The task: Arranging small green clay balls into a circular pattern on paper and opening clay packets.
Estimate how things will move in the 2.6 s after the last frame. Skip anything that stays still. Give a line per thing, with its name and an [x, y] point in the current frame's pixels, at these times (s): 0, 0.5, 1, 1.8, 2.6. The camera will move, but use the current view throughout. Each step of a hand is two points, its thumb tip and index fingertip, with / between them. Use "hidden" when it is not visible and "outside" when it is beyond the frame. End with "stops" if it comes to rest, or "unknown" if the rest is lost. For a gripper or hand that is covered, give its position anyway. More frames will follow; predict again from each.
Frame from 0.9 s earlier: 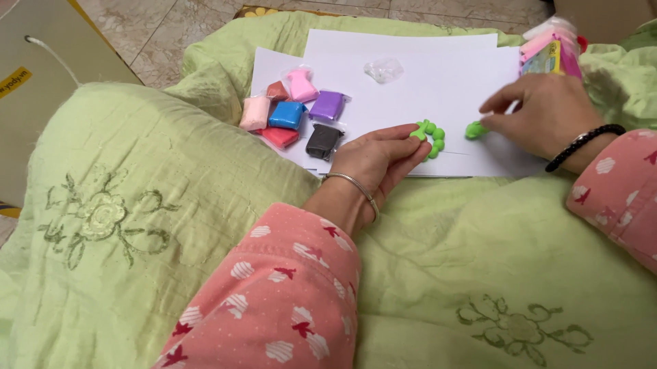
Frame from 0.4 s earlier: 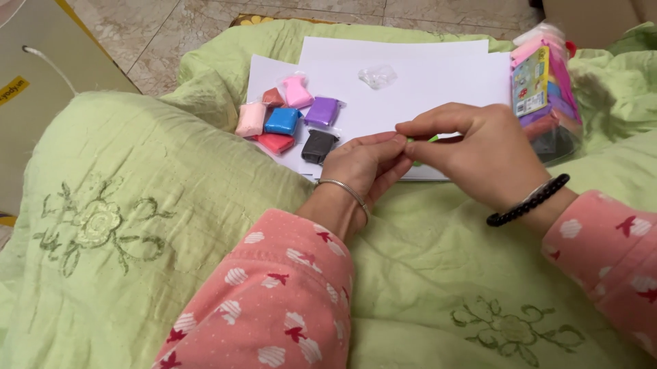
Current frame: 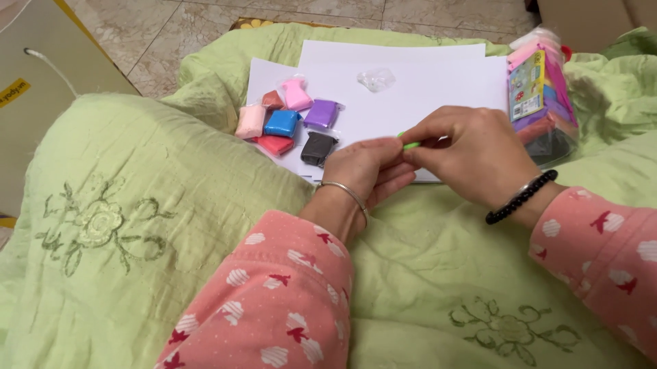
lump of green clay: [464, 143] [463, 147] [467, 142] [422, 135] [420, 138]
right hand: [408, 150]/[402, 144] [442, 139]/[438, 125] [467, 148]/[461, 132] [428, 131]/[409, 121] [415, 144]/[415, 133]

